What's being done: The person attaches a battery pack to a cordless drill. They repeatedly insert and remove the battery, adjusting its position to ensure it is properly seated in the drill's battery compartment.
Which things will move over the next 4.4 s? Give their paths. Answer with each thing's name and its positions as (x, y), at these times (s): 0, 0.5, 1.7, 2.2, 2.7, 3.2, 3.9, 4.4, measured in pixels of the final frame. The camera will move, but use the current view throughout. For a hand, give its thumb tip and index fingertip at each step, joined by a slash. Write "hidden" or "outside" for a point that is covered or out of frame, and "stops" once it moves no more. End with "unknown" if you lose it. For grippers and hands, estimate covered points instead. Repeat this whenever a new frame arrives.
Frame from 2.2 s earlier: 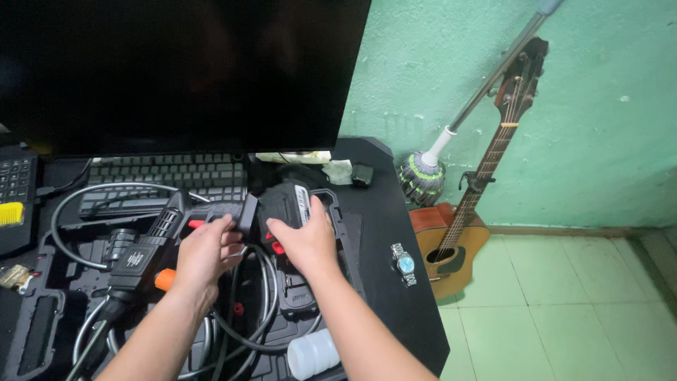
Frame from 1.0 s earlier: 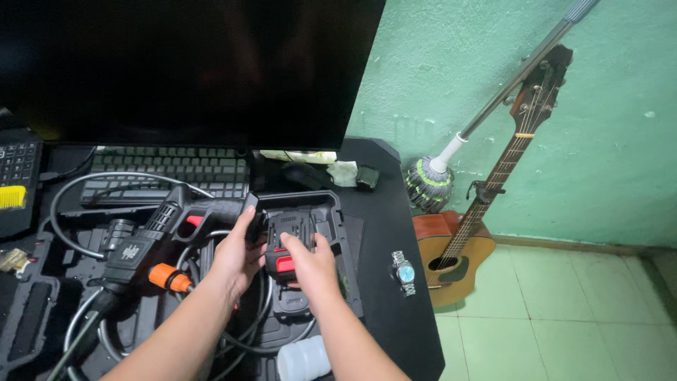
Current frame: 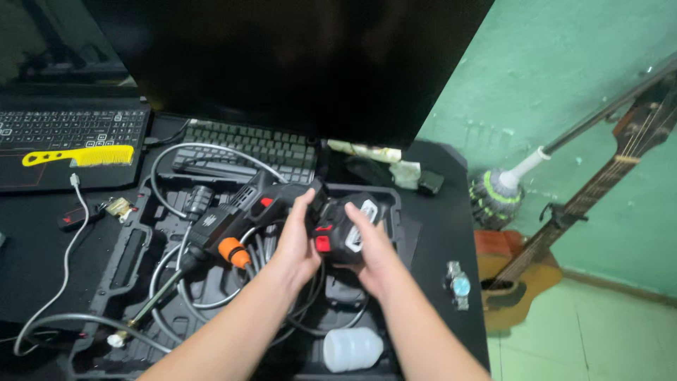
black battery pack with white label and red button: (346, 226) (344, 222) (359, 197) (350, 216) (351, 218) (352, 218) (344, 230) (347, 207)
left hand: (310, 191)/(333, 199) (313, 214)/(330, 218) (317, 218)/(330, 231) (317, 221)/(331, 227) (318, 222)/(331, 228) (315, 216)/(333, 220) (311, 214)/(328, 218) (310, 216)/(332, 223)
right hand: (351, 208)/(352, 208) (347, 201)/(372, 200) (366, 171)/(374, 171) (345, 191)/(359, 185) (348, 201)/(367, 183) (370, 186)/(362, 203) (350, 210)/(374, 203) (340, 185)/(356, 179)

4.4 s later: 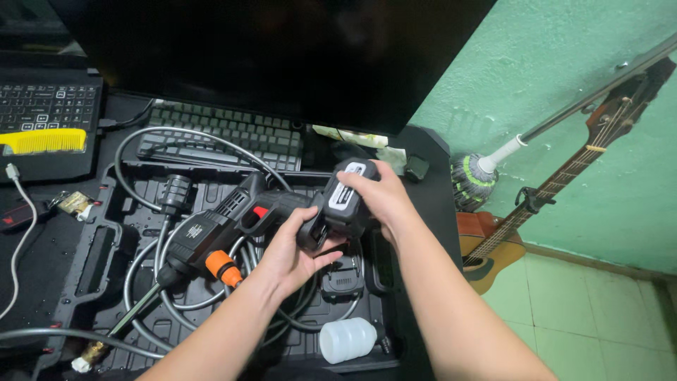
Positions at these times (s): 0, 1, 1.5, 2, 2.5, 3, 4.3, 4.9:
black battery pack with white label and red button: (349, 198) (344, 210) (347, 207) (344, 210) (341, 214) (343, 213) (345, 215) (343, 222)
right hand: (343, 175)/(356, 167) (341, 192)/(355, 174) (346, 178)/(352, 170) (350, 181)/(355, 179) (344, 191)/(351, 184) (348, 183)/(349, 184) (345, 190)/(346, 189) (342, 202)/(346, 193)

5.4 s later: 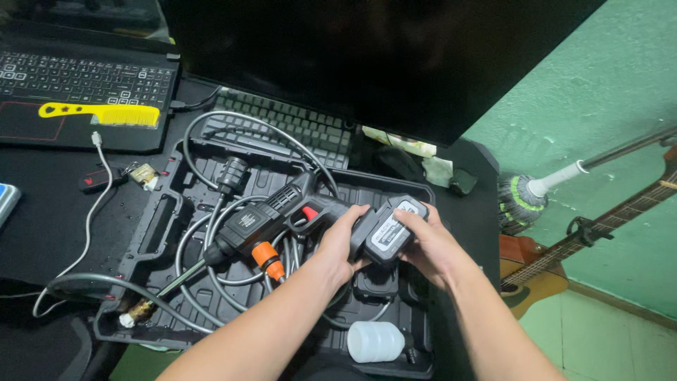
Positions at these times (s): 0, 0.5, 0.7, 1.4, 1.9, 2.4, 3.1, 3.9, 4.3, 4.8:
black battery pack with white label and red button: (394, 230) (392, 232) (393, 232) (392, 233) (393, 234) (435, 208) (403, 229) (407, 219) (406, 208) (400, 229)
right hand: (397, 213)/(404, 205) (398, 213)/(403, 206) (399, 213)/(404, 207) (397, 214)/(401, 207) (398, 213)/(400, 207) (444, 190)/(447, 181) (446, 209)/(429, 210) (422, 207)/(422, 196) (411, 196)/(427, 177) (399, 222)/(416, 194)

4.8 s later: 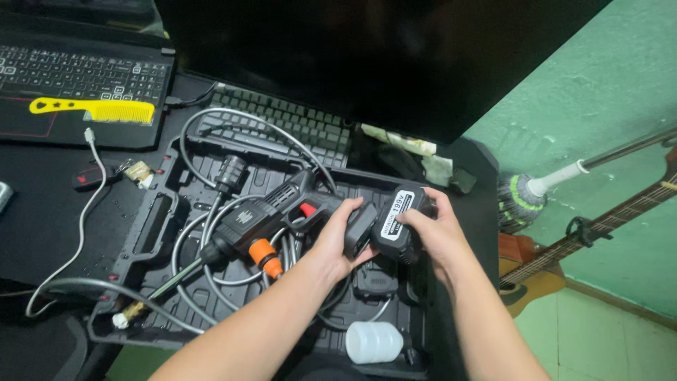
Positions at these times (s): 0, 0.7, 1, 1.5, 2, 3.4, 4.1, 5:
black battery pack with white label and red button: (400, 222) (394, 224) (389, 225) (394, 240) (401, 219) (407, 209) (394, 224) (389, 227)
right hand: (399, 215)/(417, 188) (421, 215)/(406, 208) (413, 213)/(389, 219) (399, 226)/(393, 220) (427, 201)/(400, 203) (413, 197)/(398, 201) (386, 255)/(417, 205) (396, 248)/(408, 215)

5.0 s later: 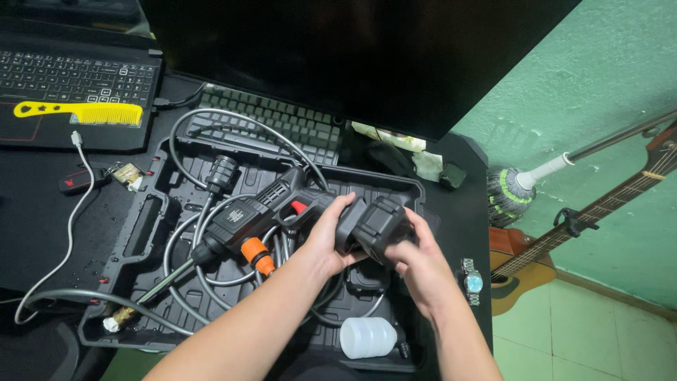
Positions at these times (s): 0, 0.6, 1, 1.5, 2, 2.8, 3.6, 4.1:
black battery pack with white label and red button: (381, 228) (375, 254) (375, 230) (394, 203) (397, 195) (387, 208) (382, 216) (385, 216)
left hand: (350, 195)/(366, 209) (348, 189)/(364, 205) (348, 176)/(367, 191) (350, 186)/(369, 204) (356, 199)/(371, 217) (360, 202)/(368, 215) (357, 204)/(363, 211) (360, 208)/(367, 214)
right hand: (388, 249)/(400, 215) (403, 229)/(397, 232) (392, 205)/(387, 213) (394, 181)/(407, 175) (395, 174)/(406, 163) (379, 192)/(401, 173) (376, 203)/(402, 185) (379, 205)/(399, 186)

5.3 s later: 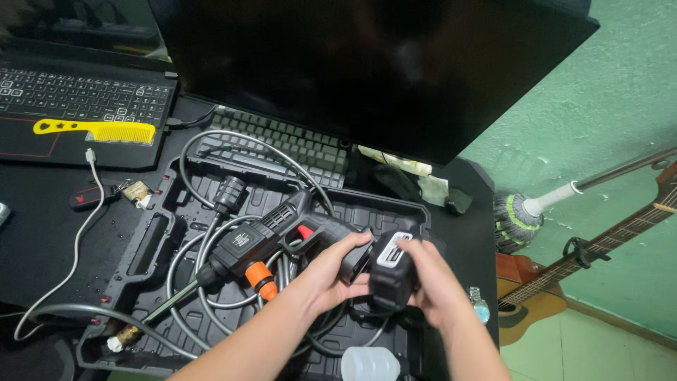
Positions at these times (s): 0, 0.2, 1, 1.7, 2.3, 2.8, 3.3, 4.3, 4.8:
black battery pack with white label and red button: (394, 269) (385, 262) (429, 249) (405, 248) (406, 276) (404, 281) (397, 270) (397, 244) (387, 241)
right hand: (403, 238)/(401, 239) (385, 256)/(410, 224) (443, 243)/(414, 251) (415, 238)/(389, 255) (409, 271)/(408, 260) (415, 246)/(410, 276) (410, 299)/(405, 232) (401, 222)/(394, 232) (399, 218)/(391, 230)

